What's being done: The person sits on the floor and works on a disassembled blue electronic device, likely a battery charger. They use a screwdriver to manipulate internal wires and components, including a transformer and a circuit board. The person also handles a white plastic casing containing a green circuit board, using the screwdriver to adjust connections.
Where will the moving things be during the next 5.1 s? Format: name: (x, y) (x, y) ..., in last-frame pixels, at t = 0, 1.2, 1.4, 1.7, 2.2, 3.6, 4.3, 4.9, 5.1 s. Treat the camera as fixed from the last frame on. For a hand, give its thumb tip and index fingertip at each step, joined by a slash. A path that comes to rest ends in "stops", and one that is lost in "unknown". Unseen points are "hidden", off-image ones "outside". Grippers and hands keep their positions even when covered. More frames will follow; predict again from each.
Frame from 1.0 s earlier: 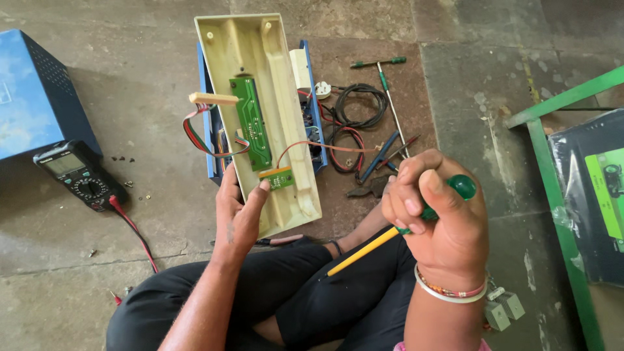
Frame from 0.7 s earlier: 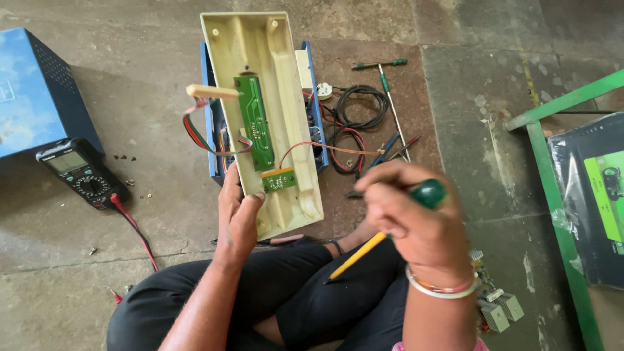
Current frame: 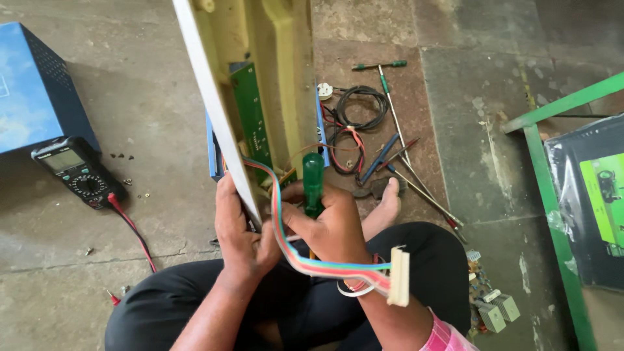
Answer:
white plastic casing with green circuit boards: (255, 102) (273, 124) (278, 125) (280, 128) (278, 127) (276, 125) (277, 124) (277, 126) (276, 131)
screwdriver with yellow shaft and green handle: (313, 207) (442, 258) (440, 255) (437, 253) (438, 250) (438, 245) (438, 244) (443, 239) (423, 253)
left hand: (263, 207)/(246, 165) (266, 208)/(256, 157) (264, 209)/(256, 156) (266, 211)/(259, 155) (265, 211)/(257, 155) (264, 207)/(254, 151) (265, 206)/(255, 151) (266, 204)/(261, 154) (266, 207)/(261, 156)
right hand: (277, 206)/(280, 203) outside/(546, 326) outside/(542, 326) (561, 325)/(539, 318) (556, 326)/(534, 317) (539, 311)/(533, 306) (539, 306)/(532, 302) (595, 343)/(581, 281) outside/(559, 304)

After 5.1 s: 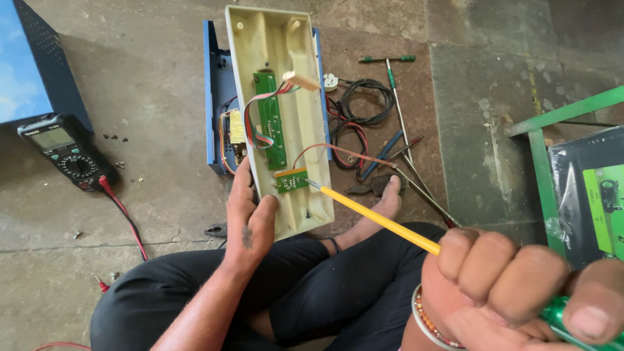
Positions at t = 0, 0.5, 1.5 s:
white plastic casing with green circuit boards: (280, 123) (302, 139) (337, 165)
screwdriver with yellow shaft and green handle: (433, 249) (441, 265) (480, 231)
left hand: (270, 201)/(264, 149) (282, 215)/(277, 164) (312, 226)/(314, 180)
right hand: outside/(575, 302) (597, 342)/(573, 328) (577, 261)/(520, 219)

